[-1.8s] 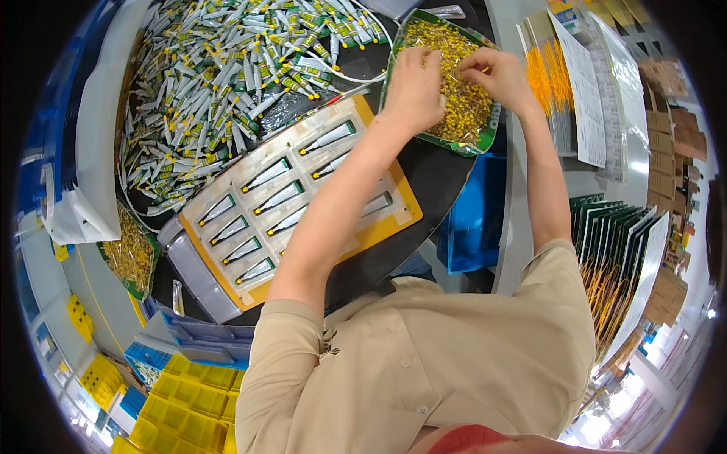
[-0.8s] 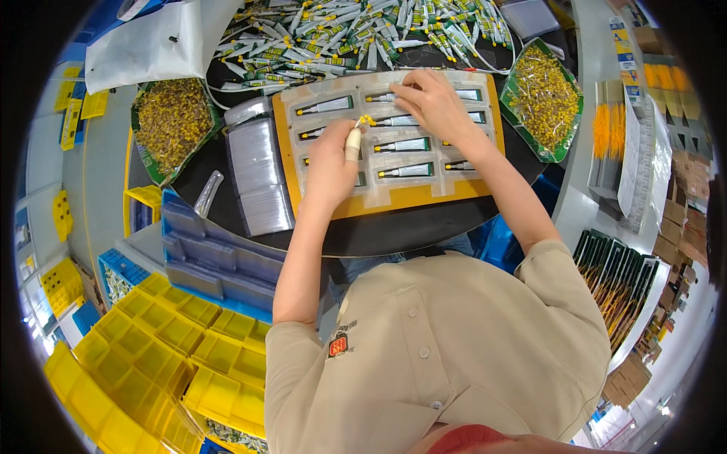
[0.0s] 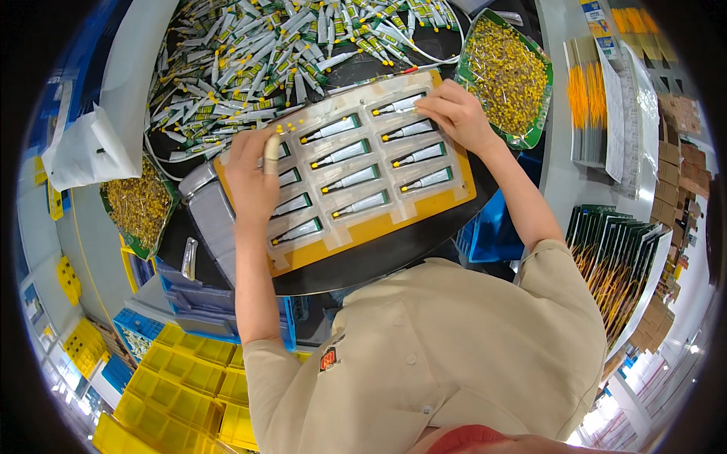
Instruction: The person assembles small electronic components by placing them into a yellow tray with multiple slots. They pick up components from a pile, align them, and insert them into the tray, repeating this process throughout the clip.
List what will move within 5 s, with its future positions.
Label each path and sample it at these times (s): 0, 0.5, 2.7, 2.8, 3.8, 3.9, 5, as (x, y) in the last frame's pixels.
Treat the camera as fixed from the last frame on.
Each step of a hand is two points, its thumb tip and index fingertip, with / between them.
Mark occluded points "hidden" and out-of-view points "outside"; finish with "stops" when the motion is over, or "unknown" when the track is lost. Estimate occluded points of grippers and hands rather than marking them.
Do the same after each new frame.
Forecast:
bunch of yellow-headed pins: (284, 129) (391, 135) hidden hidden hidden hidden hidden
left hand: (272, 143)/(271, 133) (375, 150)/(379, 138) (277, 173)/(279, 166) (274, 173)/(278, 164) (355, 170)/(349, 146) (343, 153)/(334, 119) (302, 245)/(291, 216)
right hand: (423, 113)/(421, 105) (439, 154)/(433, 143) (383, 194)/(371, 184) (380, 186)/(368, 176) (418, 128)/(421, 124) (420, 126)/(423, 121) (415, 136)/(416, 131)

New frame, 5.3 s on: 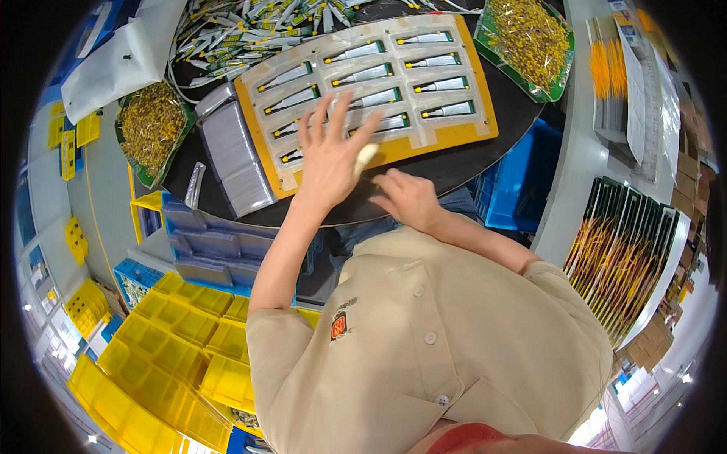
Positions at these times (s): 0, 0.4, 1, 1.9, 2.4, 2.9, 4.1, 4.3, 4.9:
yellow slotted tray: (366, 100) (366, 100) (366, 100) (366, 100) (366, 100) (366, 100) (366, 100) (282, 120) (161, 100)
yellow slotted tray: hidden hidden hidden hidden hidden hidden outside outside (440, 61)
green box of yellow pins: (526, 41) (526, 41) (526, 41) (526, 41) (526, 41) (526, 41) (526, 41) (480, 103) (222, 174)
green box of yellow pins: (152, 128) (152, 128) (152, 128) (152, 128) (152, 128) (152, 128) (152, 128) (121, 108) outside
round black turntable: (332, 17) (332, 17) (332, 17) (332, 17) (332, 17) (332, 17) (334, 5) (330, 6) (317, 3)
printed backing card: (634, 91) (634, 91) (634, 91) (634, 91) (633, 78) (611, 26) (333, 129) (276, 140) (149, 100)
printed backing card: hidden hidden hidden hidden hidden hidden outside outside (462, 71)
left hand: (363, 145)/(374, 115) (348, 141)/(359, 117) (279, 112)/(276, 80) (322, 104)/(326, 71) (459, 136)/(471, 91) (300, 121)/(278, 89) (326, 82)/(308, 48) (334, 108)/(324, 75) (322, 216)/(336, 207)
right hand: (376, 199)/(376, 183) (440, 166)/(443, 165) (532, 63)/(537, 54) (457, 99)/(461, 96) (619, 87)/(629, 90) (650, 125)/(655, 99) (528, 119)/(521, 107) (486, 155)/(478, 149) (485, 61)/(484, 37)

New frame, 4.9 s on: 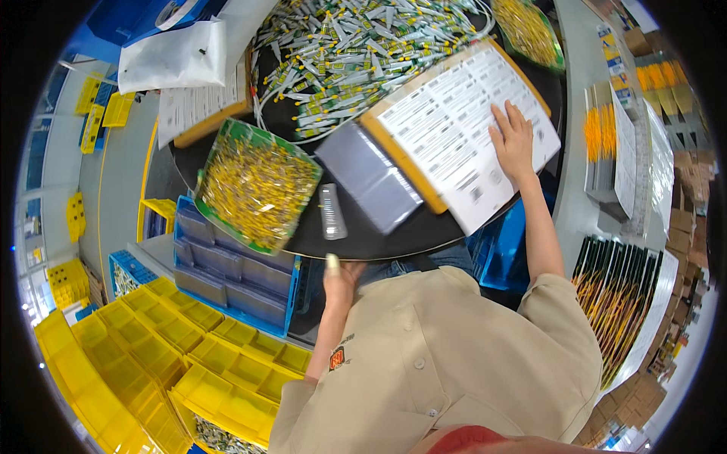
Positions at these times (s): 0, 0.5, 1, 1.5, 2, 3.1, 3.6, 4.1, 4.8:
yellow slotted tray: (214, 104) (298, 39) outside outside hidden hidden hidden hidden hidden
yellow slotted tray: (454, 125) (383, 150) stops
green box of yellow pins: (258, 185) (195, 137) stops
green box of yellow pins: (527, 32) (533, 98) stops
printed backing card: (199, 102) (283, 34) outside outside hidden hidden hidden hidden hidden
printed backing card: (471, 134) (383, 163) (403, 164) (667, 319) (657, 289) stops
stack of clear plastic blisters: (332, 211) (332, 211) (332, 211) (332, 211) (346, 195) (331, 200) (347, 236) (370, 173) (376, 207)
left hand: (330, 252)/(343, 248) (224, 223)/(238, 223) (346, 259)/(352, 234) (256, 203)/(250, 200) (327, 213)/(325, 198) (318, 176)/(316, 188) (337, 214)/(334, 218) (369, 150)/(364, 156) (381, 185)/(379, 192)
right hand: (492, 128)/(493, 107) (424, 160)/(424, 134) (377, 139)/(389, 138) (652, 381)/(652, 379) (547, 226)/(554, 203) (328, 165)/(327, 154) (337, 185)/(336, 175) (391, 111)/(386, 100) (395, 168)/(390, 150)

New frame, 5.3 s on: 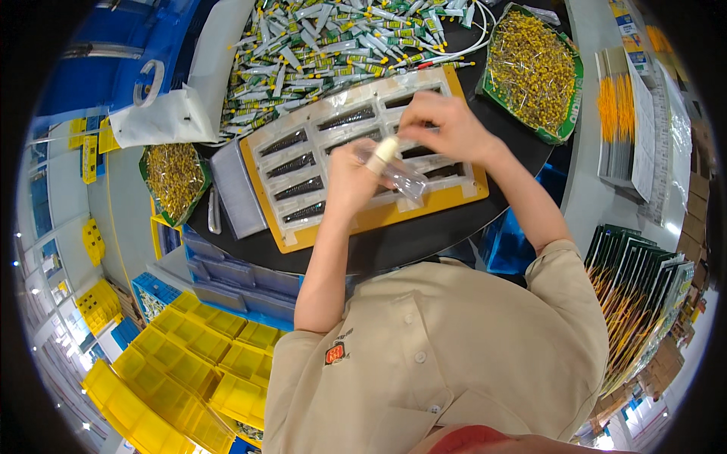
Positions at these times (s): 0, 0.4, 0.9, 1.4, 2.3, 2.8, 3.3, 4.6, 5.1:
stack of clear plastic blisters: (395, 173) (419, 182) (414, 195) (214, 203) (218, 217) stops
glue tube with yellow cap: hidden hidden hidden hidden (281, 75) (226, 141) (304, 186) stops
glue tube with yellow cap: hidden hidden hidden hidden hidden hidden hidden (317, 68) (359, 165)
left hand: (394, 152)/(392, 160) (418, 157)/(415, 164) (417, 180)/(415, 184) (211, 209)/(202, 198) (282, 84)/(274, 77) (244, 133)/(229, 130) (309, 187)/(300, 183) (318, 212)/(315, 203) (295, 86)/(297, 76)
right hand: (403, 134)/(404, 126) (427, 134)/(421, 118) (435, 166)/(435, 155) (425, 112)/(422, 105) (343, 68)/(343, 57) (312, 129)/(309, 118) (316, 144)/(306, 136) (348, 74)/(340, 61) (367, 72)/(366, 67)

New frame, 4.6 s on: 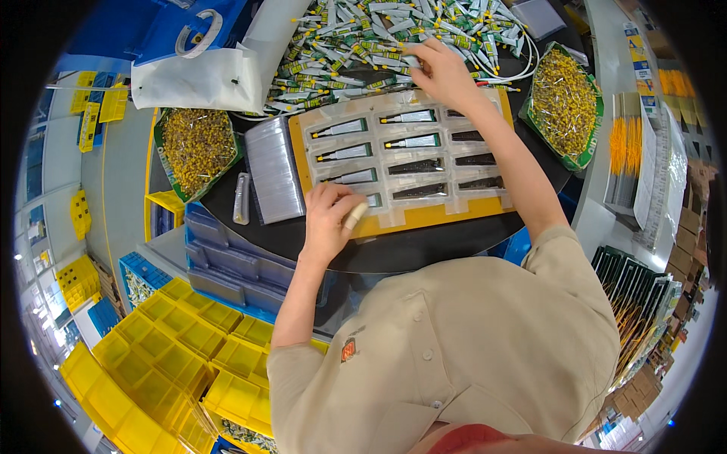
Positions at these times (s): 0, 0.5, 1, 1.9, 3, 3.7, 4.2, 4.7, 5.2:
glue tube with yellow cap: (398, 62) (420, 166) stops
glue tube with yellow cap: hidden hidden hidden (486, 153) (479, 184) stops
glue tube with yellow cap: hidden hidden hidden hidden (446, 60) (487, 158) hidden hidden hidden
left hand: (360, 205)/(360, 195) (349, 76)/(353, 66) (420, 203)/(431, 193) (463, 154)/(485, 144) (427, 69)/(436, 60) (474, 161)/(475, 155) (509, 149)/(523, 102) (580, 119)/(580, 101) (555, 117)/(551, 115)
right hand: (413, 75)/(407, 61) (426, 78)/(427, 73) (493, 106)/(492, 102) (449, 53)/(452, 46) (561, 73)/(557, 57) (554, 74)/(553, 57) (582, 107)/(581, 96) (585, 112)/(581, 104) (577, 110)/(575, 107)

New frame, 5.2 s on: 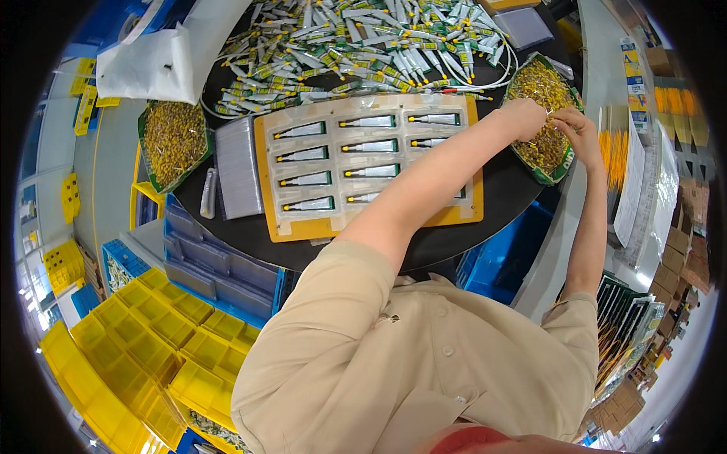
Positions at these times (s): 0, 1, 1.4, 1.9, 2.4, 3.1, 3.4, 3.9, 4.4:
bunch of yellow-headed pins: (549, 113) (304, 156) (361, 163) (330, 140) (293, 136) (341, 185) (356, 192) hidden hidden
left hand: (531, 127)/(528, 125) (306, 170)/(319, 182) (348, 180)/(351, 176) (321, 155)/(326, 145) (277, 143)/(288, 131) (339, 192)/(344, 186) (348, 205)/(353, 197) (342, 229)/(350, 228) (312, 209)/(317, 197)
right hand: (556, 121)/(554, 118) (385, 126)/(386, 119) (376, 169)/(367, 150) (430, 133)/(432, 126) (455, 152)/(453, 139) (455, 179)/(454, 173) (446, 197)/(446, 188) (357, 230)/(342, 221) (318, 151)/(317, 147)

